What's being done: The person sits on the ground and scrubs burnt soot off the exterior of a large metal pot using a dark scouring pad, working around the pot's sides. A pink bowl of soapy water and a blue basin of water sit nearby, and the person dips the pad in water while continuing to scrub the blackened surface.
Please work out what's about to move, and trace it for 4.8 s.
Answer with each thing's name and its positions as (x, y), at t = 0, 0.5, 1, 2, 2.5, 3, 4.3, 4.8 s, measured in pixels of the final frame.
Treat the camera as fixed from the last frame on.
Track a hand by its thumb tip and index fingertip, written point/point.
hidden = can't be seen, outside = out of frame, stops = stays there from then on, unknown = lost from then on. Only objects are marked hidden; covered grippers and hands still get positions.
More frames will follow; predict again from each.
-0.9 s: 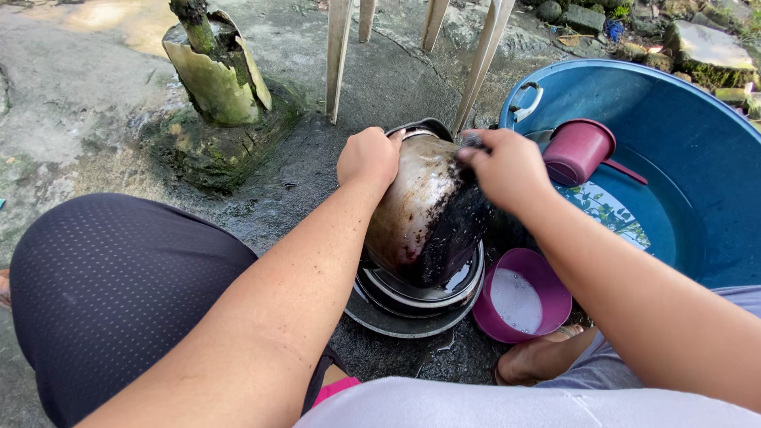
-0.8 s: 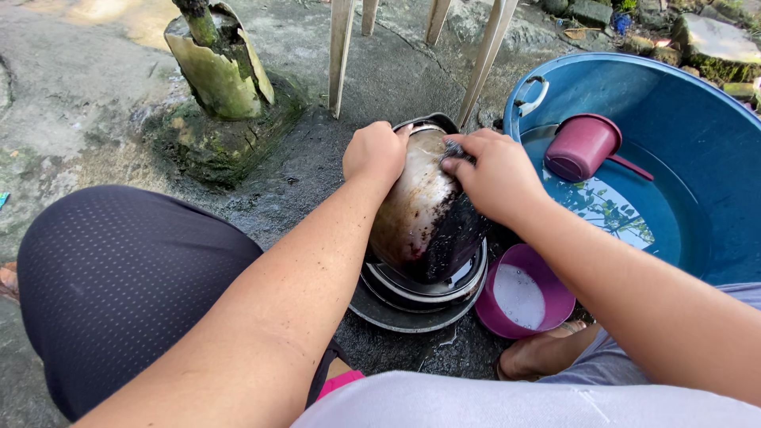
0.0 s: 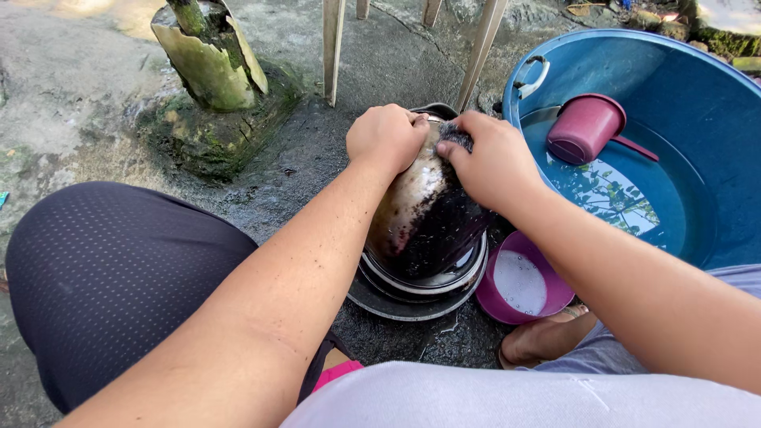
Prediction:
dark scouring pad: (454, 138) (482, 129) (459, 144) (480, 126) (453, 143) (489, 128) (500, 130) (478, 134)
left hand: (423, 121)/(422, 122) (421, 107)/(405, 137) (416, 104)/(403, 136) (412, 102)/(402, 140) (412, 100)/(403, 134) (417, 101)/(406, 137) (440, 128)/(432, 123) (432, 120)/(426, 121)
right hand: (452, 140)/(467, 126) (462, 139)/(481, 125) (455, 147)/(465, 130) (462, 132)/(472, 117) (452, 141)/(460, 126) (472, 136)/(486, 127) (487, 132)/(501, 125) (470, 139)/(484, 125)

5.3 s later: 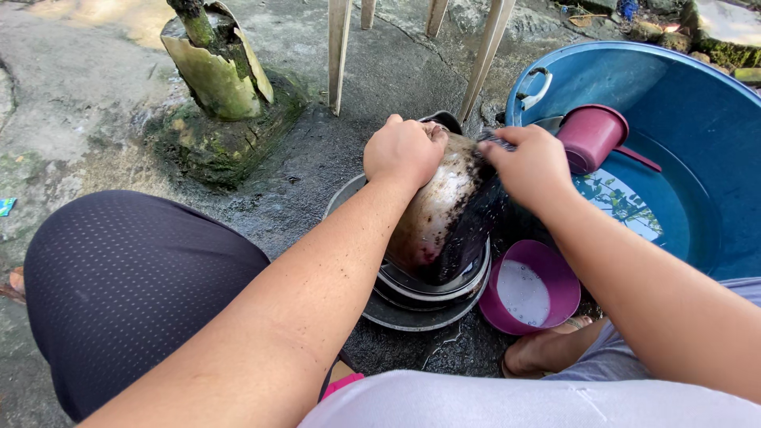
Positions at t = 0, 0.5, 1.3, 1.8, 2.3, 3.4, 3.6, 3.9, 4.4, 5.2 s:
dark scouring pad: (492, 141) (479, 148) (468, 140) (478, 134) (466, 151) (496, 141) (476, 135) (465, 150) (463, 161) (462, 138)
left hand: (441, 133)/(429, 138) (433, 128)/(426, 136) (427, 123)/(411, 144) (435, 123)/(418, 143) (430, 121)/(414, 141) (434, 119)/(418, 145) (437, 118)/(420, 142) (431, 117)/(415, 140) (434, 117)/(416, 140) (426, 110)/(410, 129)
right hand: (476, 153)/(491, 139) (472, 152)/(484, 138) (459, 150)/(470, 136) (462, 147)/(474, 137) (466, 152)/(476, 140) (477, 151)/(490, 146) (463, 151)/(473, 141) (459, 155)/(465, 145) (462, 160)/(468, 151) (457, 144)/(463, 136)

